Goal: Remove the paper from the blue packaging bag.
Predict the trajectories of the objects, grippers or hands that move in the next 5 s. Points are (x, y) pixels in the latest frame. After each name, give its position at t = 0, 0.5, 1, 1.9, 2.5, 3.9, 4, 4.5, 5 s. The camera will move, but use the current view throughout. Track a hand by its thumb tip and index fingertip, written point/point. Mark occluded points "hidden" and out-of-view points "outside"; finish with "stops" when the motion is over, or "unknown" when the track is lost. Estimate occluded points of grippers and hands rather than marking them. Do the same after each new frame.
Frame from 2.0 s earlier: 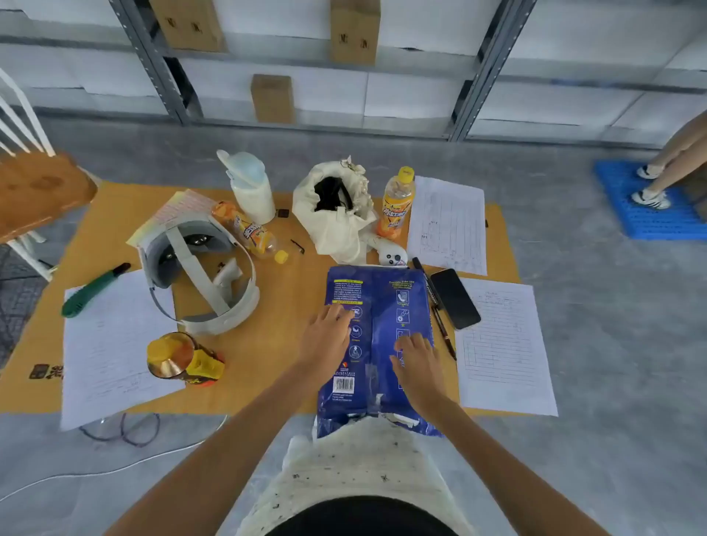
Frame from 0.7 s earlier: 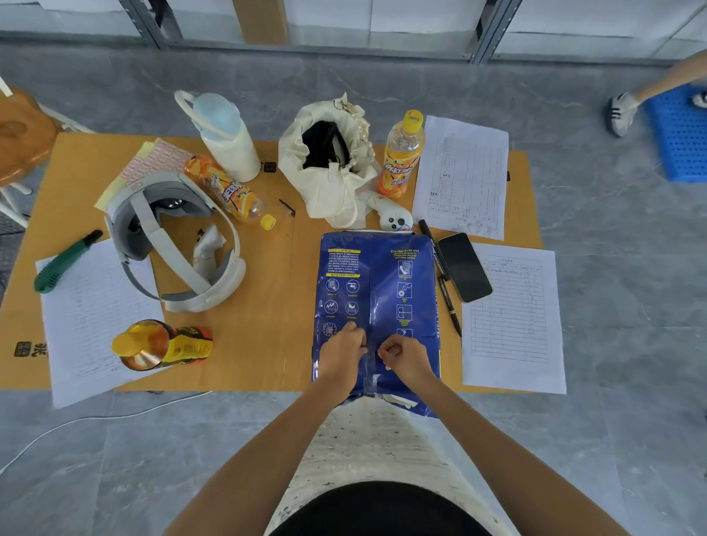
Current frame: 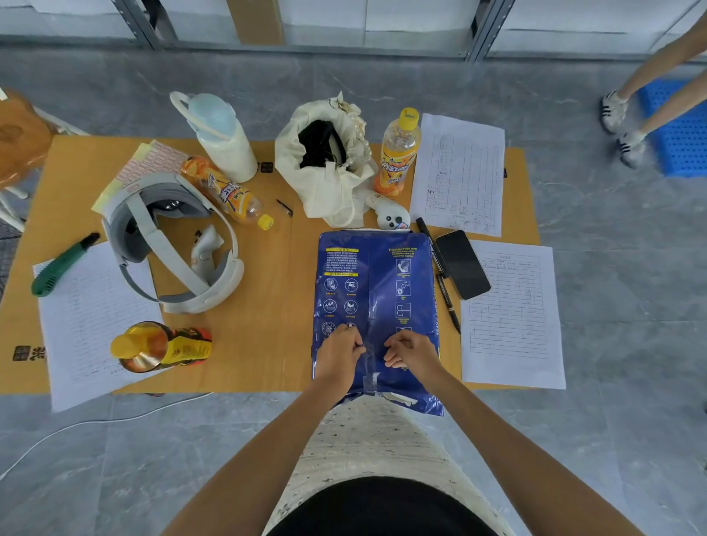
blue paper packaging bag: (376, 316) (375, 315) (374, 318) (383, 341) (380, 348) (383, 314) stops
left hand: (360, 346)/(359, 346) (366, 355)/(363, 357) (366, 363)/(370, 354) (363, 448)/(372, 453) (359, 461)/(362, 466) (311, 360)/(297, 360) (309, 362)/(309, 359) (337, 403)/(330, 366) (329, 396)/(331, 372)
right hand: (393, 341)/(387, 344) (396, 340)/(387, 344) (396, 343)/(387, 346) (418, 389)/(413, 380) (411, 404)/(415, 381) (427, 369)/(429, 361) (412, 376)/(410, 365) (418, 423)/(397, 377) (412, 390)/(399, 374)

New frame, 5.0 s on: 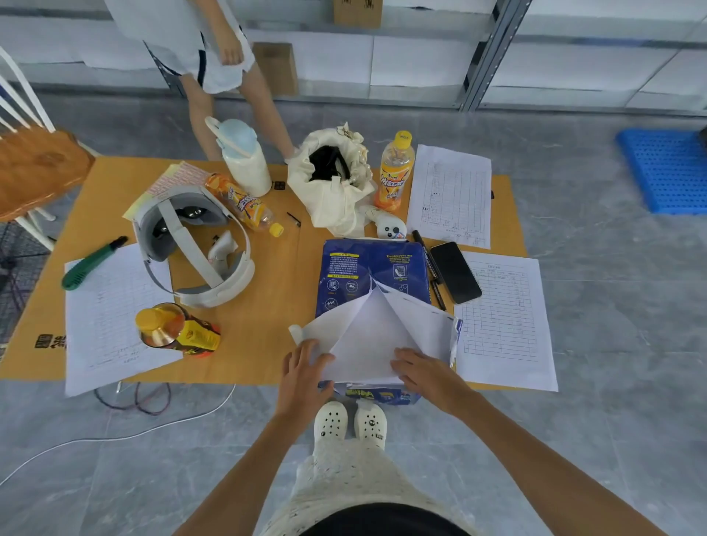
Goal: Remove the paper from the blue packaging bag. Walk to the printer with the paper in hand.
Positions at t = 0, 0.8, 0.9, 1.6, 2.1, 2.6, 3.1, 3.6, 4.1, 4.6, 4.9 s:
blue paper packaging bag: (376, 298) (376, 300) (376, 299) (387, 359) (387, 359) (387, 359) (387, 359) (387, 359) hidden hidden hidden
stack of white paper: (370, 343) (372, 337) (372, 336) (393, 326) (400, 165) (435, 104) (379, 122) (184, 145) outside hidden hidden
left hand: (328, 387)/(330, 364) (338, 392)/(332, 369) (340, 391)/(333, 371) (368, 304)/(372, 293) (345, 67)/(322, 69) (334, 112)/(366, 128) (326, 168)/(332, 157) (123, 227)/(122, 213) unknown
right hand: (407, 381)/(395, 368) (411, 364)/(398, 353) (410, 363)/(399, 352) (435, 298)/(430, 290) (455, 222)/(455, 215) (485, 170)/(472, 168) (448, 163)/(439, 163) (283, 175)/(282, 173) outside unknown

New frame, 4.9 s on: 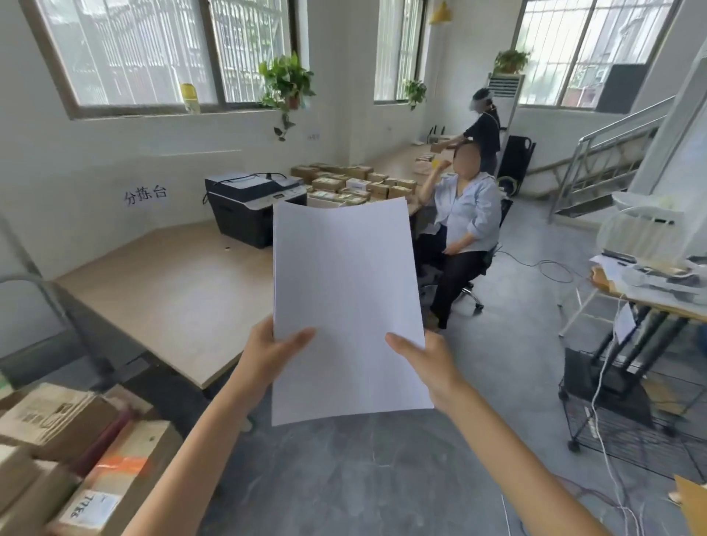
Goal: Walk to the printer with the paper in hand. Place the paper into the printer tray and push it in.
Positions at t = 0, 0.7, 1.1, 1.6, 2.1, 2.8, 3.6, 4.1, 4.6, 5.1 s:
stack of white paper: (348, 309) (320, 240) (291, 226) (251, 201) (241, 185) (229, 197) (232, 227) (235, 232) (214, 219) (219, 209)
left hand: (314, 329)/(310, 320) (302, 254)/(297, 246) (279, 227)/(271, 230) (236, 201)/(237, 204) (228, 192)/(236, 193) (228, 203)/(222, 203) (225, 238)/(222, 231) (228, 244)/(227, 240) (207, 226)/(206, 224) (206, 210)/(201, 213)
right hand: (386, 335)/(383, 328) (347, 252)/(342, 251) (315, 233)/(310, 235) (273, 206)/(269, 208) (260, 193)/(259, 195) (241, 194)/(239, 189) (236, 226)/(233, 222) (241, 228)/(237, 224) (242, 212)/(239, 218) (239, 203)/(236, 206)

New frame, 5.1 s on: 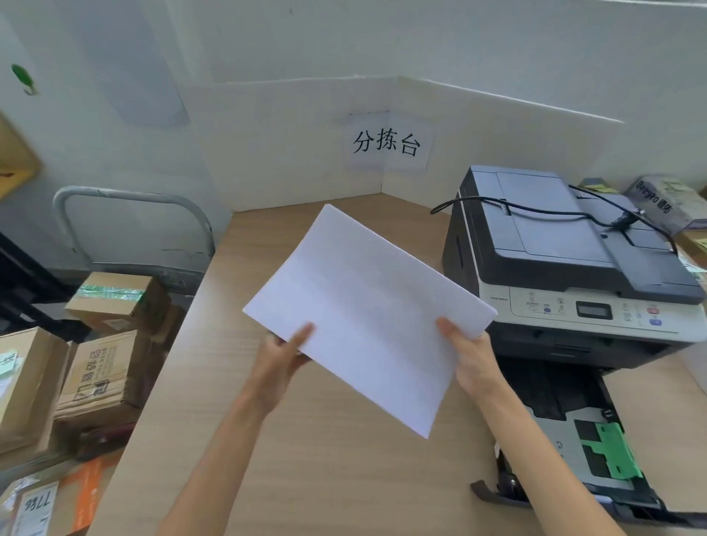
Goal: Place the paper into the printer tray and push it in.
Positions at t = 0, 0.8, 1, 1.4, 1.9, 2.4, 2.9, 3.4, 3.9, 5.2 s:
stack of white paper: (370, 315) (374, 392) (378, 396) (383, 391) (384, 393) (381, 405) (355, 424) (398, 379) (545, 495) (608, 463)
left hand: (314, 323)/(316, 308) (331, 402)/(330, 386) (331, 405)/(330, 389) (335, 409)/(333, 412) (326, 395)/(330, 389) (318, 408)/(313, 421) (284, 402)/(292, 395) (321, 420)/(345, 389) outside/(539, 521) (562, 430)/(553, 437)
right hand: (438, 321)/(431, 312) (428, 391)/(426, 388) (433, 390)/(428, 390) (460, 369)/(448, 378) (456, 367)/(450, 377) (431, 399)/(430, 385) (425, 416)/(416, 408) (452, 440)/(442, 430) outside (669, 491)/(648, 471)

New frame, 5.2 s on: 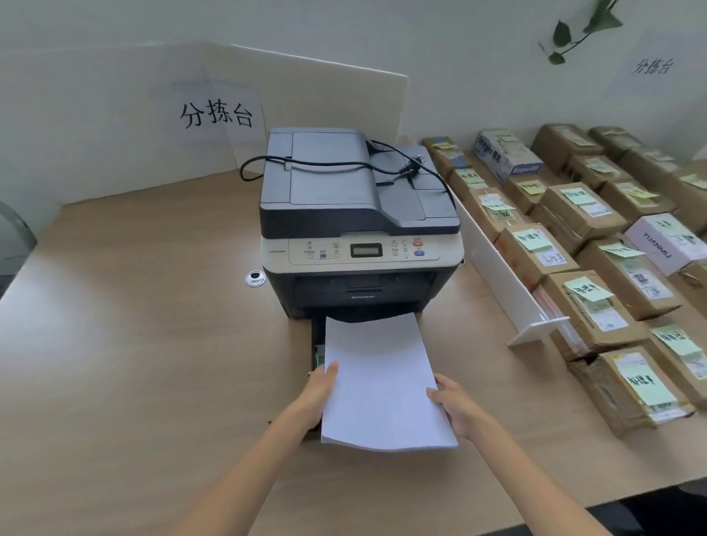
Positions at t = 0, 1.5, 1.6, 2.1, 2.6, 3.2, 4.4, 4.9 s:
stack of white paper: (381, 381) (372, 357) (371, 355) (369, 353) (369, 351) stops
left hand: (338, 360)/(341, 369) (325, 346)/(319, 346) (325, 344)/(319, 344) (333, 338)/(320, 338) (337, 354)/(319, 336) (341, 369)/(327, 338) (316, 408)/(317, 368) (315, 407)/(321, 374)
right hand: (426, 393)/(417, 381) (411, 352)/(409, 342) (411, 350)/(410, 340) (408, 350)/(411, 338) (401, 345)/(408, 334) (400, 356)/(409, 340) (431, 385)/(427, 364) (434, 385)/(428, 364)

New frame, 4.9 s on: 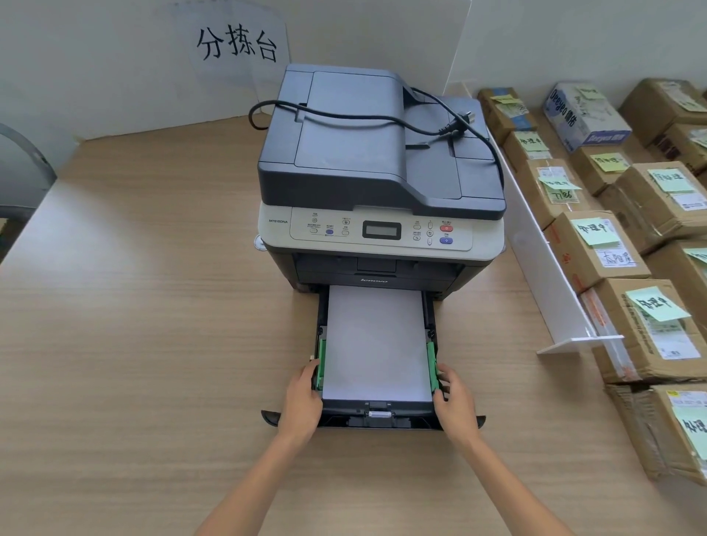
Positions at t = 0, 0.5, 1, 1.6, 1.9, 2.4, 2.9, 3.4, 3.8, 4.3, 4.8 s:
black printer paper tray: (377, 364) (377, 364) (377, 364) (377, 364) (377, 364) (377, 364) (375, 349) (374, 314) (374, 299) (373, 295) (370, 290)
left hand: (304, 395)/(317, 359) (301, 398)/(318, 359) (305, 400)/(320, 357) (303, 391)/(319, 356) (289, 382)/(300, 367) (268, 404)/(271, 411) (270, 375)/(274, 383) (275, 309)/(281, 318) (292, 307)/(272, 278) (300, 303)/(292, 272) (300, 290)/(294, 278)
right hand: (440, 392)/(438, 366) (437, 394)/(436, 363) (442, 398)/(435, 365) (441, 392)/(437, 366) (460, 385)/(447, 371) (470, 416)/(468, 429) (468, 396)/(463, 404) (459, 323)/(452, 333) (443, 313)/(463, 286) (438, 308)/(451, 276) (437, 297)/(450, 290)

